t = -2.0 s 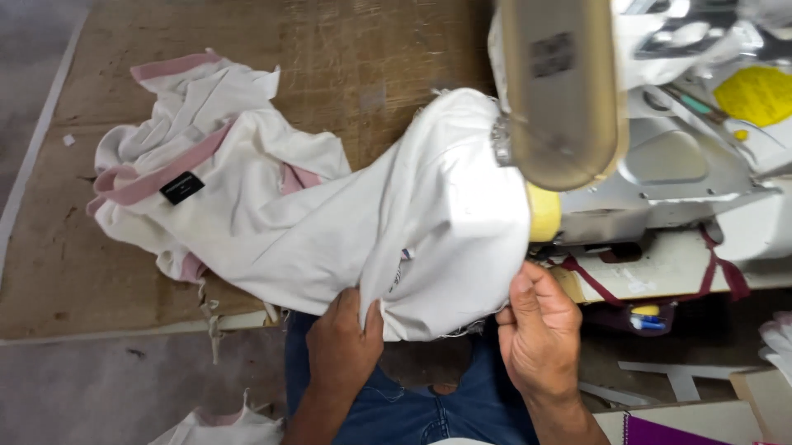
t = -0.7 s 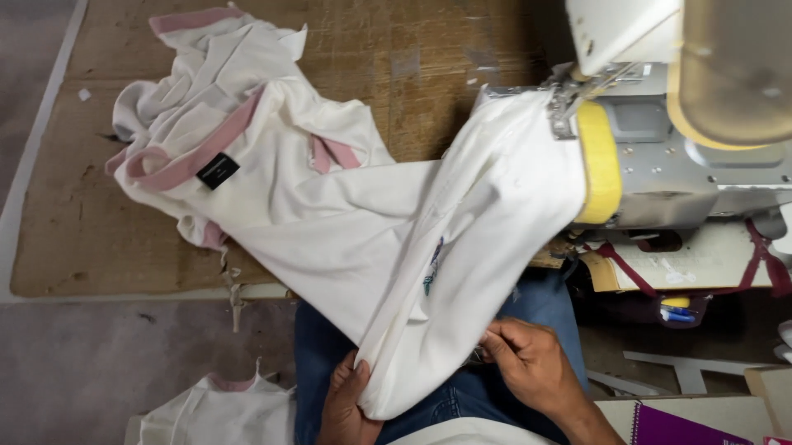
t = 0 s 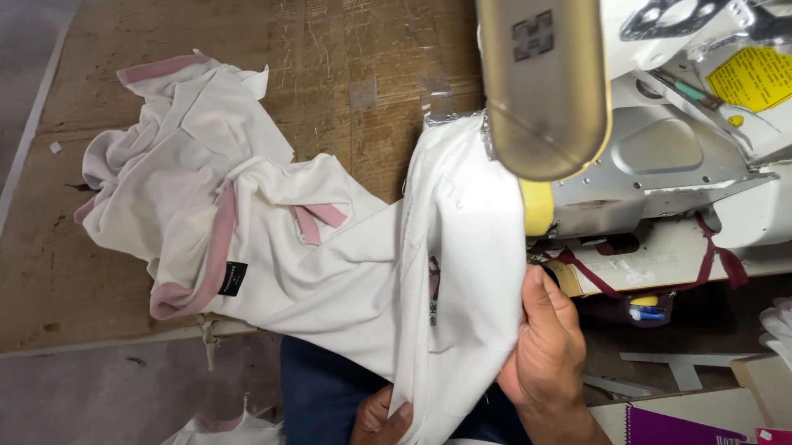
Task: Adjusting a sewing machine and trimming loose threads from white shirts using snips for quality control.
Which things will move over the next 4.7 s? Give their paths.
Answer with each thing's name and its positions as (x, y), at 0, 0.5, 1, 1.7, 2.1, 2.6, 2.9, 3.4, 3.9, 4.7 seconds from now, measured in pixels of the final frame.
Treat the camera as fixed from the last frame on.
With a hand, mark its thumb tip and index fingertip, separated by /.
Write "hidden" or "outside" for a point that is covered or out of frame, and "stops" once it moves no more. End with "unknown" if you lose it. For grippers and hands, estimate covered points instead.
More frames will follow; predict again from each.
white shirt with pink collar: (396, 266) (391, 267) (351, 231) (405, 237) (382, 204) (388, 216) (369, 234) (371, 248) (380, 246) (403, 247)
left hand: (411, 404)/(426, 388) (404, 383)/(389, 362) (460, 242)/(451, 214) (439, 93)/(416, 118) (355, 43)/(333, 29) (366, 171)/(315, 115) (478, 369)/(454, 322) (425, 389)/(436, 372) (479, 407)/(478, 378) (406, 145)/(408, 108)
right hand: (538, 271)/(502, 246) (499, 312)/(483, 296) (496, 290)/(490, 274) (484, 265)/(480, 251) (491, 262)/(478, 246) (515, 268)/(497, 244) (507, 291)/(493, 263) (514, 294)/(505, 268) (488, 311)/(481, 287) (491, 268)/(488, 242)

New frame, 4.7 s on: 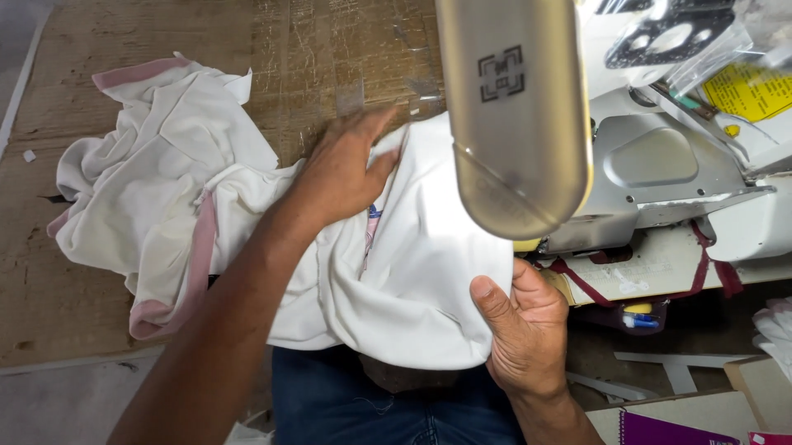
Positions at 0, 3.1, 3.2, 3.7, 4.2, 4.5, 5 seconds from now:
white shirt with pink collar: (390, 260) (384, 269) (390, 268) (416, 262) (411, 240) (389, 236) (360, 218)
left hand: (393, 153)/(395, 114) (397, 413)/(389, 427) (413, 418)/(405, 425) (433, 425)/(419, 397) (374, 248)/(362, 254) (338, 204)/(313, 215) (311, 130)/(279, 114)
right hand: (480, 282)/(477, 254) (500, 268)/(490, 254) (522, 274)/(490, 249) (483, 291)/(476, 274) (473, 288)/(471, 258) (469, 288)/(469, 258) (475, 289)/(473, 260)

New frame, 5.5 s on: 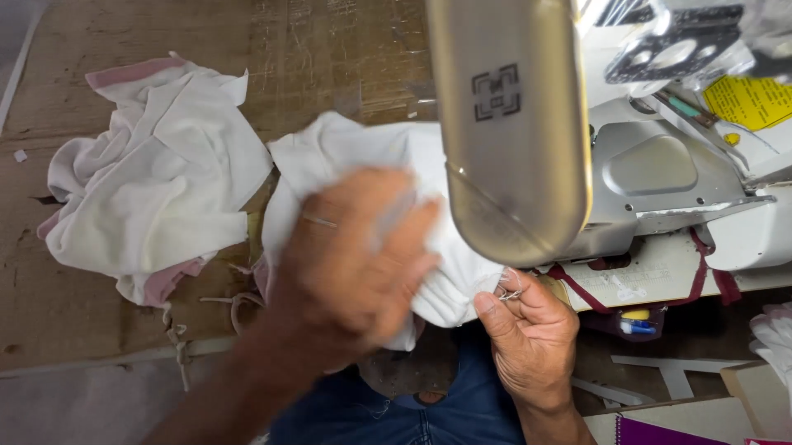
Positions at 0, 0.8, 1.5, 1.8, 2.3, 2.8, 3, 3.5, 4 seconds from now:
white shirt with pink collar: (371, 167) (357, 206) (369, 214) (363, 209) (389, 280) (344, 229) (343, 217) (332, 213) (325, 214)
left hand: (424, 236)/(418, 197) (486, 289)/(480, 305) (426, 299)/(429, 307) (475, 310)/(451, 285) (445, 189)/(451, 176) (499, 251)/(485, 250) (487, 260)/(481, 244) (459, 211)/(450, 230) (451, 228)/(458, 211)
right hand: (480, 301)/(490, 273) (488, 301)/(503, 266) (497, 305)/(482, 282) (496, 312)/(497, 296) (494, 273)/(506, 271) (499, 267)/(505, 265) (492, 270)/(503, 268) (506, 254)/(523, 255) (624, 200)/(611, 213)

